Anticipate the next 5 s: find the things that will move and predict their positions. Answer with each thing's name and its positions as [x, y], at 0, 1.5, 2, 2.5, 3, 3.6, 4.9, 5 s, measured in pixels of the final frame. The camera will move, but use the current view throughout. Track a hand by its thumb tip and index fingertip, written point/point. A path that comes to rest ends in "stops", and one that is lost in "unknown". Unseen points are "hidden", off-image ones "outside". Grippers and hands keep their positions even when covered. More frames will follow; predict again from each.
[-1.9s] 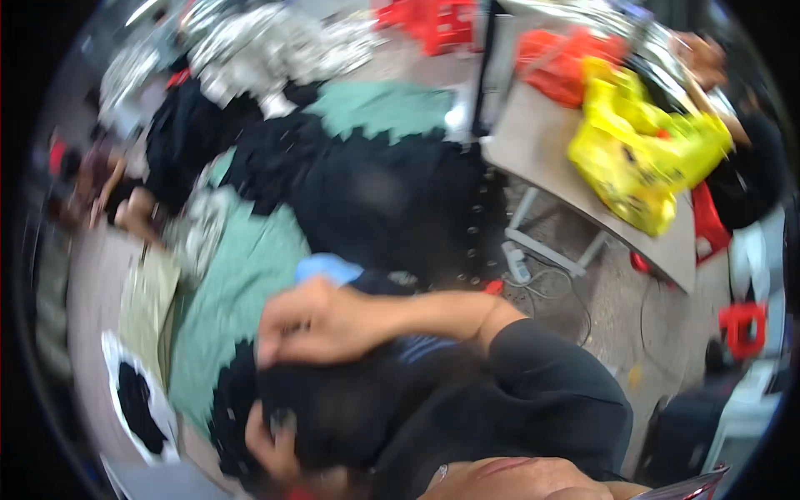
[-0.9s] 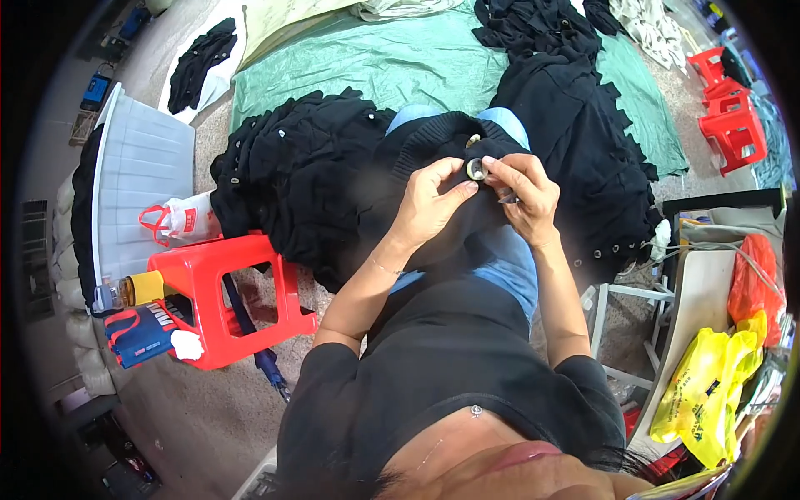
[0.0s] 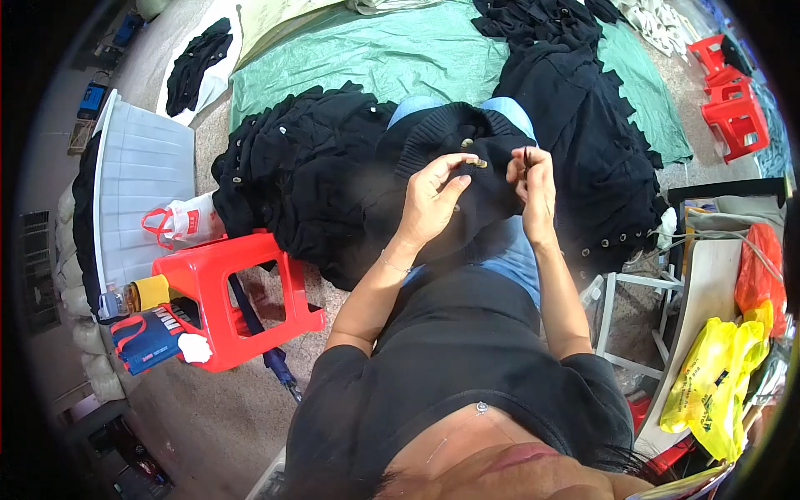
small black thread snips: [525, 160] [497, 176] [492, 176] [502, 173] [537, 143] [519, 184] [486, 180] [484, 180]
right hand: [528, 164]/[513, 152] [497, 182]/[502, 176] [492, 183]/[498, 178] [494, 174]/[494, 162] [523, 137]/[526, 134] [496, 175]/[495, 166] [491, 185]/[495, 180] [488, 185]/[494, 179]

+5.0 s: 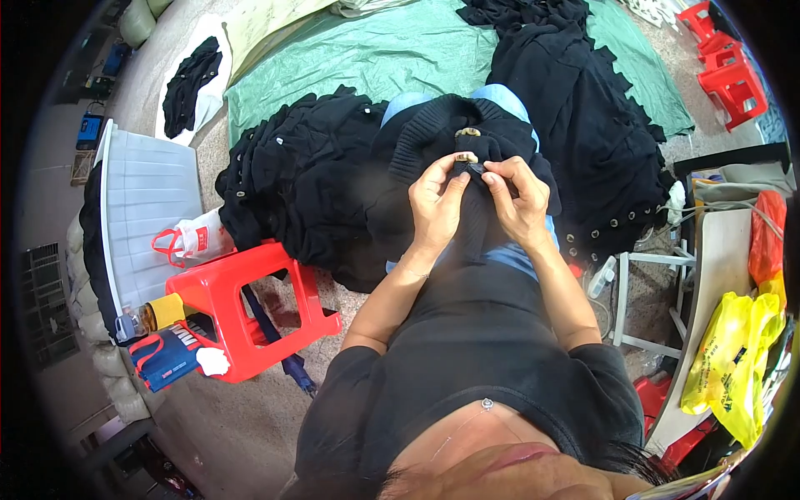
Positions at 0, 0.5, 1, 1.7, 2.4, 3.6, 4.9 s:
small black thread snips: [481, 170] [480, 170] [479, 170] [514, 148] [524, 132] [506, 162] [483, 167]
right hand: [486, 175]/[491, 168] [484, 176]/[489, 168] [483, 177]/[489, 168] [521, 152]/[506, 149] [504, 129]/[513, 116] [481, 165]/[478, 158] [490, 175]/[492, 166]

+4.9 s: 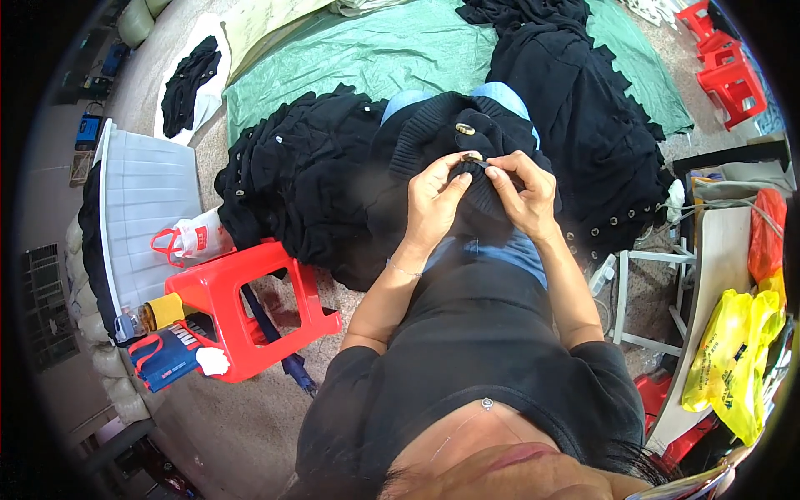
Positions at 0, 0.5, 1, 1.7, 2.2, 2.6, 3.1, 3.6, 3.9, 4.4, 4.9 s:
black buttoned cardigan: [460, 167] [459, 165] [459, 164] [460, 164] [459, 165] [462, 158] [473, 191] [459, 169] [461, 171] [464, 177] [458, 161]
small black thread snips: [484, 164] [484, 165] [480, 164] [479, 163] [477, 165] [475, 155] [492, 117] [472, 95] [470, 98] [470, 103] [467, 68]
left hand: [469, 175]/[473, 155] [466, 174]/[473, 154] [465, 172]/[470, 151] [461, 170]/[466, 149] [461, 173]/[466, 151] [462, 166]/[465, 144] [458, 129]/[461, 103] [446, 120]/[445, 108] [449, 120]/[443, 104] [439, 117]/[436, 115] [431, 95]/[428, 83]
right hand: [491, 172]/[493, 163] [487, 172]/[493, 163] [484, 172]/[490, 161] [482, 171]/[490, 160] [480, 175]/[488, 162] [480, 163]/[487, 154] [473, 118]/[467, 103] [457, 105]/[458, 112] [455, 104]/[456, 114] [453, 106]/[454, 115] [461, 73]/[458, 90]

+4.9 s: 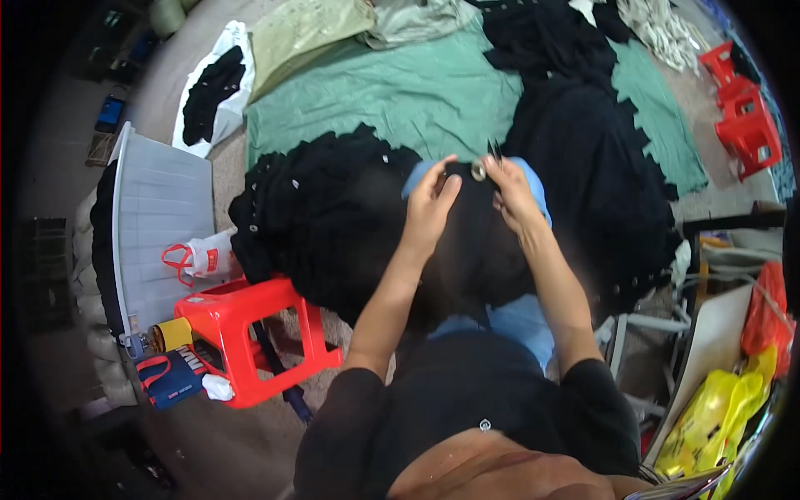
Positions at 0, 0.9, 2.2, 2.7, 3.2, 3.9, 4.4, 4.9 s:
black buttoned cardigan: [472, 244] [482, 250] [497, 237] [519, 117] [690, 133] [591, 179] stops
small black thread snips: [494, 151] [517, 213] [659, 211] hidden hidden hidden hidden hidden
left hand: [455, 180]/[453, 164] [477, 219]/[487, 209] [442, 317]/[434, 289] outside outside [389, 214]/[382, 203] [353, 272]/[349, 270] [290, 206]/[263, 206]
right hand: [487, 157]/[482, 173] [495, 215]/[497, 201] [648, 212]/[650, 203] unknown

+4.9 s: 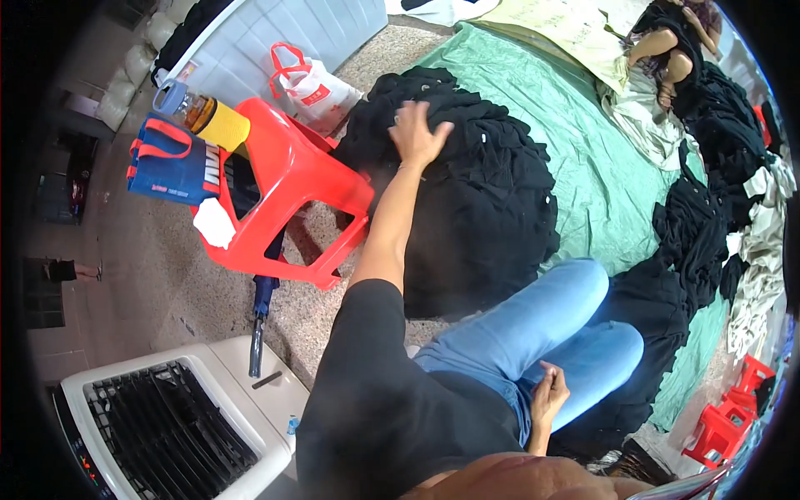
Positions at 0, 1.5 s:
black buttoned cardigan: [456, 194] [677, 277]
right hand: [549, 366]/[540, 364] [694, 469]/[707, 474]

